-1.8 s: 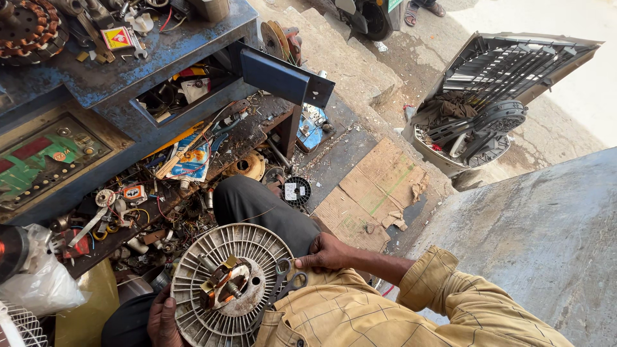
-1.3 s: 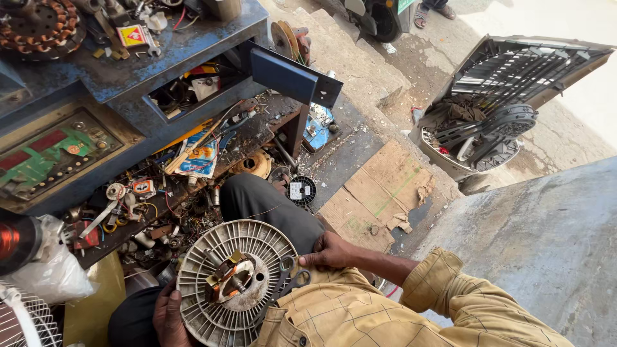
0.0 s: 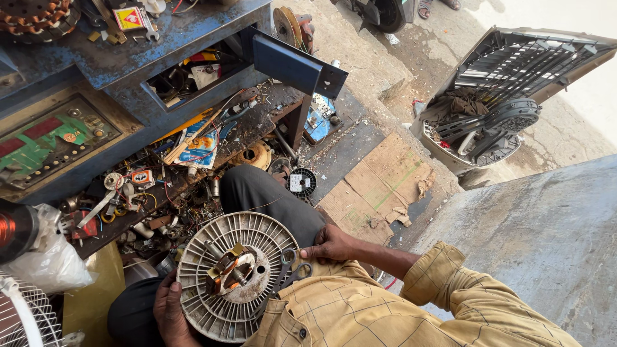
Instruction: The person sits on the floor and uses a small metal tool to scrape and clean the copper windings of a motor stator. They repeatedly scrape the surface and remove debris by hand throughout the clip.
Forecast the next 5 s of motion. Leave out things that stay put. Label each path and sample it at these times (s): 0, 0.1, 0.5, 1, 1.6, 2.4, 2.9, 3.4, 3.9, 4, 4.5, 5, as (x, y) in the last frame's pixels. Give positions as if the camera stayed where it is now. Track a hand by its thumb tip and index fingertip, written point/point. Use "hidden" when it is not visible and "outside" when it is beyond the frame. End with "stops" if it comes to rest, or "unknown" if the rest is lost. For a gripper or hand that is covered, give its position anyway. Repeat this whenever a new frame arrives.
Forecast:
round white fan grille with copper-wound motor core: (238, 276) (238, 276) (238, 275) (237, 276) (234, 274) (225, 273) (220, 266) (217, 268) (217, 272) (218, 275) (251, 270) (247, 263)
thin copper wire strand: (258, 206) (258, 206) (258, 206) (258, 206) (258, 206) (258, 206) (258, 206) (258, 206) (258, 206) (258, 206) (257, 228) (255, 252)
left hand: (176, 273)/(178, 261) (176, 273)/(178, 260) (176, 274)/(179, 261) (176, 274)/(178, 262) (174, 272)/(179, 259) (168, 256)/(172, 245) (170, 250)/(174, 239) (170, 248)/(174, 236) (166, 258)/(170, 243) (164, 262)/(169, 246) (173, 308)/(166, 298) (255, 274)/(245, 270)
right hand: (300, 256)/(321, 261) (300, 255)/(321, 262) (300, 255)/(322, 262) (299, 255)/(321, 262) (298, 255)/(320, 262) (364, 225)/(375, 168) (529, 297)/outside (313, 208)/(311, 241) (303, 215)/(311, 241) (304, 215)/(307, 236) (320, 208)/(318, 223) (266, 256)/(253, 253)

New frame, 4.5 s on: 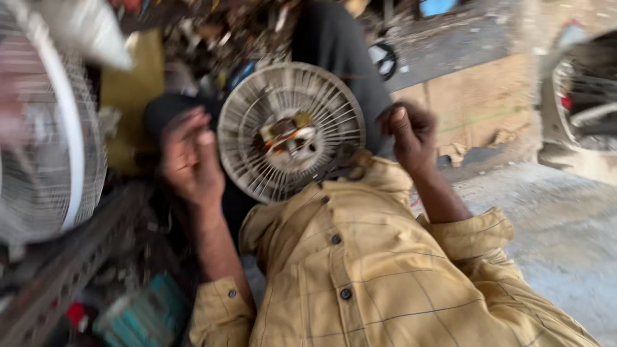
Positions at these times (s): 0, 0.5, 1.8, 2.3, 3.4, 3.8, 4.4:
thin copper wire strand: (313, 90) (301, 116) (288, 67) (296, 87) (327, 103) (312, 150) (309, 147)
left hand: (204, 131)/(200, 117) (295, 140)/(288, 131) (297, 96)/(293, 94) (276, 118)/(276, 112) (298, 150)/(299, 130) (291, 95)/(290, 90) (286, 97)/(282, 95)
right hand: (398, 106)/(380, 120) (315, 129)/(302, 117) (301, 84)/(308, 87) (304, 77)/(310, 69) (329, 105)/(328, 97) (317, 149)/(314, 150) (313, 143)/(315, 144)

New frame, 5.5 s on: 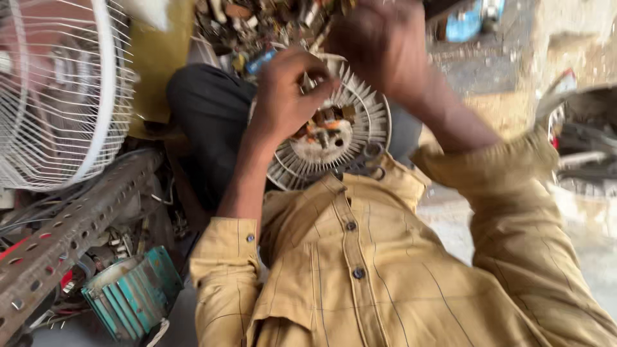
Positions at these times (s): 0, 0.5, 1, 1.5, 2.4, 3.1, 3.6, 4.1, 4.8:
round white fan grille with copper-wound motor core: (321, 122) (321, 122) (308, 115) (307, 121) (320, 121) stops
thin copper wire strand: (326, 58) (323, 76) (309, 66) (295, 56) hidden (325, 77) (341, 91) (372, 102) (342, 93)
left hand: (330, 85)/(319, 80) (319, 109)/(316, 105) (314, 139)/(322, 121) (296, 84)/(290, 80) (322, 131)/(323, 118) (329, 112)/(327, 105) (339, 139)/(339, 130) (345, 132)/(343, 115) (337, 142)/(336, 133)
right hand: (329, 63)/(345, 62) (337, 67)/(340, 61) (350, 121)/(345, 114) (309, 53)/(309, 51) (337, 75)/(332, 67) (340, 67)/(345, 63) (346, 83)/(353, 78) (375, 107)/(374, 107) (350, 85)/(355, 80)

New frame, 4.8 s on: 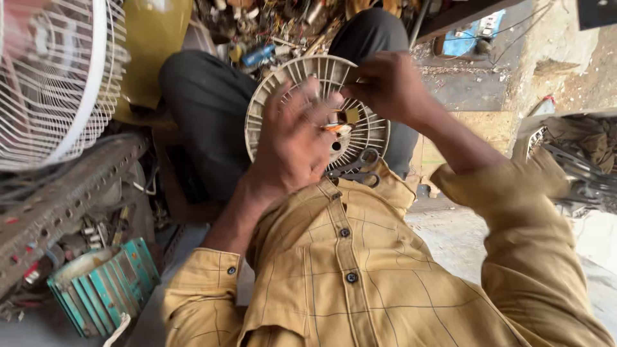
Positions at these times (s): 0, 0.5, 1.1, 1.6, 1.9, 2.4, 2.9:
thin copper wire strand: (342, 96) (364, 105) (357, 103) (338, 79) (327, 64) (331, 89) (357, 99)
left hand: (333, 146)/(333, 137) (328, 135)/(338, 134) (325, 142)/(336, 131) (330, 100)/(326, 83) (324, 89)/(315, 86) (324, 132)/(319, 134) (330, 144)/(329, 141)
right hand: (351, 89)/(356, 85) (366, 108)/(365, 102) (363, 105)/(367, 104) (355, 148)/(356, 148) (342, 51)/(344, 52) (346, 79)/(351, 74) (365, 94)/(369, 90)

